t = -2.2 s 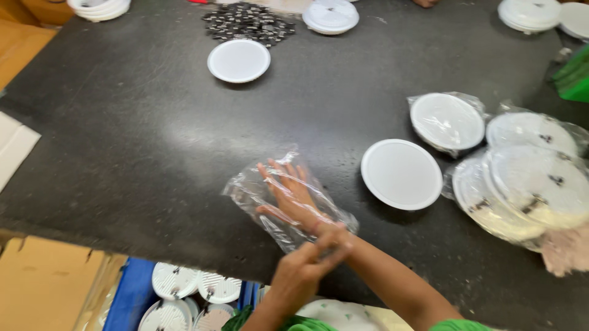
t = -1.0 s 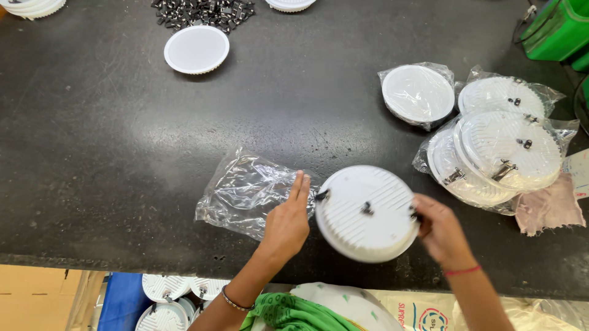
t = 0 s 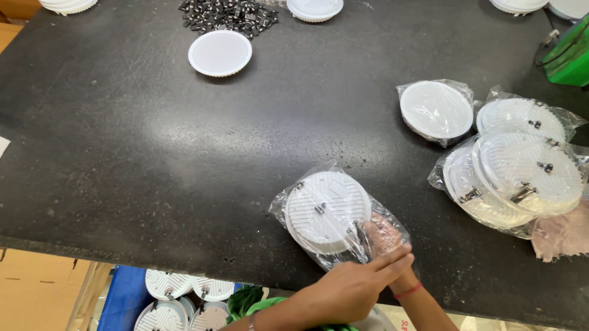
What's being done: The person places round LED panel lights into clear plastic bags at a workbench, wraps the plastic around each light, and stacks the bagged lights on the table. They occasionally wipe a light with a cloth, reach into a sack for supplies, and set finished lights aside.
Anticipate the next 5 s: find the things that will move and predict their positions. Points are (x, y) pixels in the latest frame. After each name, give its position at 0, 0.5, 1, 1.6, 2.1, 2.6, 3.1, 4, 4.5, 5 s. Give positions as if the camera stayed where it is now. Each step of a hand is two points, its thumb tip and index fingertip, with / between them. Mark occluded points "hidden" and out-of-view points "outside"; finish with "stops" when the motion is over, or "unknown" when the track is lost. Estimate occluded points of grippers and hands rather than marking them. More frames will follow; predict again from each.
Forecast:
round white LED panel light: (328, 211) (326, 204) (349, 259) (353, 271) (351, 270) (354, 266) (394, 129) (438, 103) stops
clear plastic bag: (333, 216) (334, 212) (350, 241) (354, 260) (352, 261) (354, 261) (392, 130) (436, 101) stops
round white LED panel light: (220, 53) (220, 53) (220, 53) (220, 53) (220, 53) (220, 53) (220, 53) (221, 56) (308, 155) (354, 189)
left hand: (371, 294)/(407, 255) (346, 250)/(353, 246) (317, 207)/(321, 211) (347, 212)/(338, 199) (350, 229)/(343, 196) (326, 231)/(345, 228) (259, 176)/(262, 166) (217, 73)/(197, 67) (279, 170)/(275, 149) outside/(475, 311)
right hand: (369, 224)/(362, 214) (372, 226)/(362, 215) (377, 218)/(363, 208) (357, 219)/(350, 228) (355, 220)/(351, 232) (359, 233)/(356, 231) (417, 172)/(436, 160) (445, 249)/(448, 243) outside outside

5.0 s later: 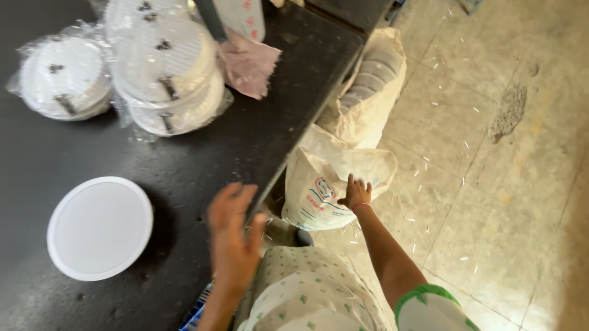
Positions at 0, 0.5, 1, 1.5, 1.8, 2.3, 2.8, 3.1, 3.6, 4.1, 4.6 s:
clear plastic bag: hidden hidden hidden hidden hidden (358, 167) (198, 190) (44, 242) outside (95, 315) outside
white printed sack: (333, 184) (360, 225) (400, 231) (447, 241) (359, 192) (247, 253) stops
left hand: (259, 217)/(249, 192) (319, 227)/(316, 213) (384, 267)/(392, 218) (350, 252)/(349, 190) (331, 191)/(305, 152) (329, 203)/(288, 146) (142, 205)/(148, 201) outside/(1, 282) (1, 319)/(8, 319) outside outside
right hand: (336, 200)/(344, 174) (364, 268)/(353, 266) (367, 238)/(365, 228) (357, 204)/(356, 203) (365, 177)/(355, 175) (402, 153)/(394, 149) (269, 126)/(259, 119) (130, 131)/(136, 135) (62, 310)/outside (84, 321)/outside outside

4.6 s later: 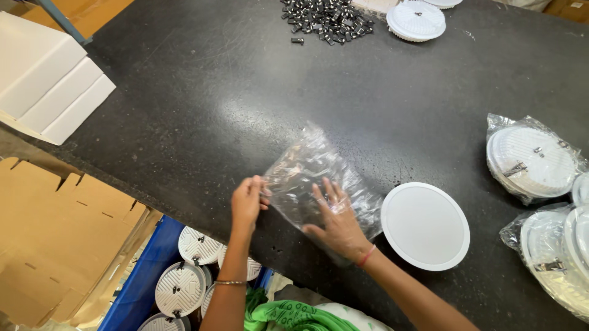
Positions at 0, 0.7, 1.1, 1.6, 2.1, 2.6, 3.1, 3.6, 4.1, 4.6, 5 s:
round white LED panel light: (424, 225) (424, 225) (424, 225) (427, 242) (385, 259) (365, 215) (363, 200) (395, 270) (396, 293) (393, 291) (391, 294)
clear plastic bag: (319, 191) (311, 196) (305, 188) (309, 193) (333, 194) (363, 215) (367, 206) (406, 251) (406, 281) (403, 280) (397, 284)
left hand: (259, 179)/(264, 184) (308, 170)/(299, 146) (354, 234)/(351, 189) (354, 198)/(352, 179) (382, 239)/(390, 214) (417, 267)/(418, 238) (373, 246)/(385, 242) (372, 207)/(377, 212) (389, 232)/(382, 226) (453, 305)/(422, 257) (399, 254)/(406, 222)
right hand: (303, 225)/(317, 182) (335, 258)/(348, 224) (422, 271)/(419, 234) (487, 250)/(472, 245) (434, 272)/(419, 267) (412, 235)/(398, 227) (399, 213)/(393, 209) (439, 243)/(421, 229) (409, 258)/(399, 255) (406, 242)/(400, 254) (407, 243)/(396, 248)

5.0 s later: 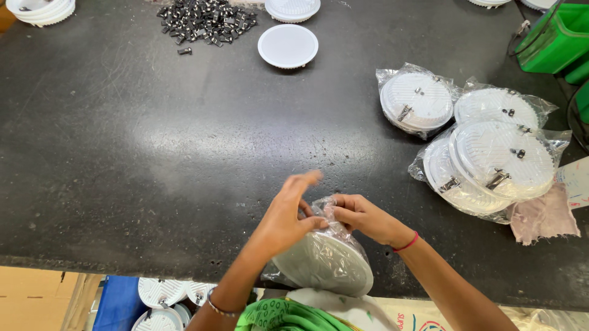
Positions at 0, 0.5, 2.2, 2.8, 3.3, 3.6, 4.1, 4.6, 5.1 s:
round white LED panel light: (324, 262) (331, 259) (433, 92) stops
clear plastic bag: (324, 251) (332, 254) (433, 91) stops
round white LED panel light: (288, 46) (288, 46) (297, 93) (305, 177) stops
white printed sack: (419, 316) (419, 316) hidden outside (420, 327) outside outside outside outside
left hand: (322, 223)/(320, 192) (305, 228)/(325, 221) (277, 110)/(265, 96) (250, 193)/(228, 172) (405, 324)/(409, 295) outside outside outside outside/(509, 330)
right hand: (332, 210)/(327, 217) (337, 223)/(336, 223) (410, 319)/(425, 321) outside outside outside outside outside outside

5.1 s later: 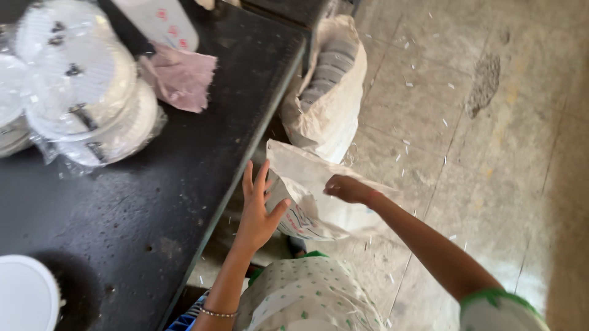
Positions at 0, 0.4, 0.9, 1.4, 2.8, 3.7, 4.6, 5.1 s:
round white LED panel light: (22, 296) (22, 296) (22, 296) (22, 296) (22, 296) (22, 296) (105, 260) (121, 284)
clear plastic bag: hidden (314, 168) (83, 234) outside outside outside outside outside
white printed sack: (322, 195) (201, 260) stops
left hand: (288, 199)/(266, 162) (249, 196)/(228, 165) (37, 286)/(58, 265) outside outside outside outside (69, 305)/(23, 314)
right hand: (324, 190)/(326, 189) (366, 127)/(360, 119) (130, 209)/(84, 146) outside outside outside (77, 220)/(77, 228) (120, 246)/(115, 252)

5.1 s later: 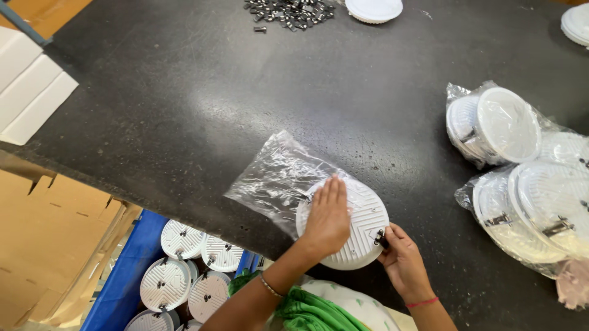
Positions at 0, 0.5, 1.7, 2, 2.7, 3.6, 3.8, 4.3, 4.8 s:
round white LED panel light: (343, 222) (329, 197) (350, 248) (348, 250) (349, 256) (359, 254) (386, 211) (531, 110) (520, 117)
clear plastic bag: (281, 182) (330, 199) (357, 233) (353, 239) (354, 246) (364, 249) (391, 207) (534, 108) (522, 115)
left hand: (349, 208)/(340, 178) (381, 253)/(378, 220) (322, 196)/(320, 193) (341, 202)/(335, 192) (364, 213)/(360, 202) (341, 215)/(363, 215) (328, 191)/(338, 173) (275, 191)/(281, 185) (327, 200)/(334, 195)
right hand: (389, 230)/(379, 222) (374, 216)/(371, 205) (378, 217)/(361, 206) (366, 223)/(355, 213) (366, 209)/(363, 220) (364, 225)/(360, 220) (411, 203)/(408, 189) (495, 136)/(510, 123) (420, 227)/(421, 219)

